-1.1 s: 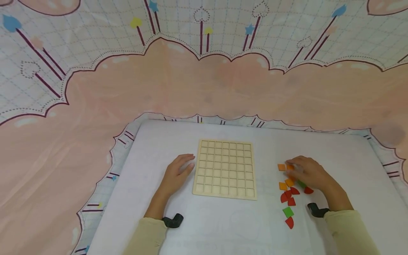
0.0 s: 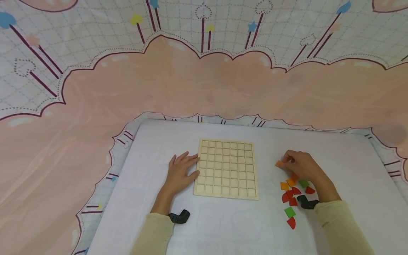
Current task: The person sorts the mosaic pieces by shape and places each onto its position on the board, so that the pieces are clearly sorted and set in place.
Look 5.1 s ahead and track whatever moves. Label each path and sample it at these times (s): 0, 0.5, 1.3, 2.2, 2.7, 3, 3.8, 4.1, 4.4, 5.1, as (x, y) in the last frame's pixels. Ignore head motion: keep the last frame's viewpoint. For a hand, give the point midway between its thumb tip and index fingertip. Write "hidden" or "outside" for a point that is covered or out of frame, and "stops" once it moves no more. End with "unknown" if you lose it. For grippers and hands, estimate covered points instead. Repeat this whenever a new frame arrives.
light orange square tile: (280, 164) (257, 155) (213, 153) (205, 157) stops
right hand: (277, 164) (254, 155) (209, 151) (203, 154) (202, 155) (203, 155) (203, 155) (207, 153) (222, 152) (273, 157)

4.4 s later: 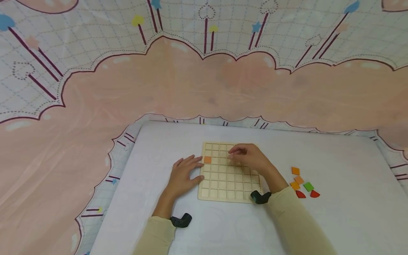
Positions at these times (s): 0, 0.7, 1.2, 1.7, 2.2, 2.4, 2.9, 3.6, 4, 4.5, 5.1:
orange square tile: (296, 171) (296, 171) (296, 171) (295, 171) (295, 171) (294, 170) (292, 168) (270, 163) (257, 161) (239, 160) (217, 157)
right hand: (225, 155) (277, 160) (290, 167) (290, 170) (290, 171) (290, 170) (287, 167) (266, 162) (254, 160) (236, 158) (215, 155)

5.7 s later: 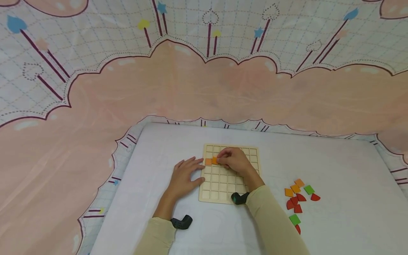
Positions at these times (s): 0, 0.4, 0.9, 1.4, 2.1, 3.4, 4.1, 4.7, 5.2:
right hand: (213, 159) (213, 160) (213, 161) (213, 163) (215, 162) (277, 170) (294, 180) stops

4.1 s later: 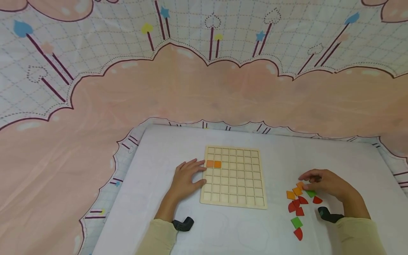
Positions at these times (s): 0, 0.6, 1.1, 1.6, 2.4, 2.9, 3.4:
light orange square tile: (300, 186) (301, 185) (303, 186) (303, 184) (286, 174) (265, 169) (245, 165)
right hand: (296, 183) (297, 185) (297, 185) (298, 182) (281, 172) (261, 168) (243, 164)

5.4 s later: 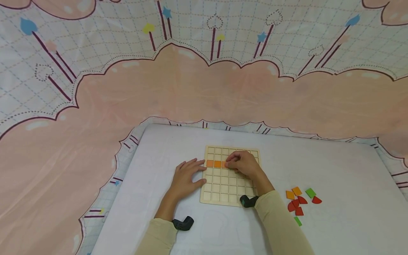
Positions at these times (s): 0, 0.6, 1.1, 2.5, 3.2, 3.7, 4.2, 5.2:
orange square tile: (296, 191) (296, 191) (296, 191) (296, 191) (296, 191) (293, 186) (293, 186) (289, 177)
right hand: (222, 163) (222, 165) (224, 164) (285, 182) (290, 189) (289, 186) (289, 185) (284, 177)

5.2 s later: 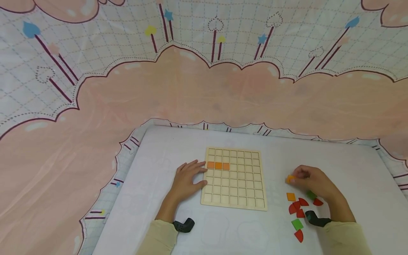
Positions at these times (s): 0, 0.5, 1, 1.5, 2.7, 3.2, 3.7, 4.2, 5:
orange square tile: (290, 178) (267, 167) (244, 166) (234, 166) stops
right hand: (285, 178) (264, 166) (242, 164) (232, 165) (230, 166) (231, 167) (231, 167) (243, 167) (294, 180)

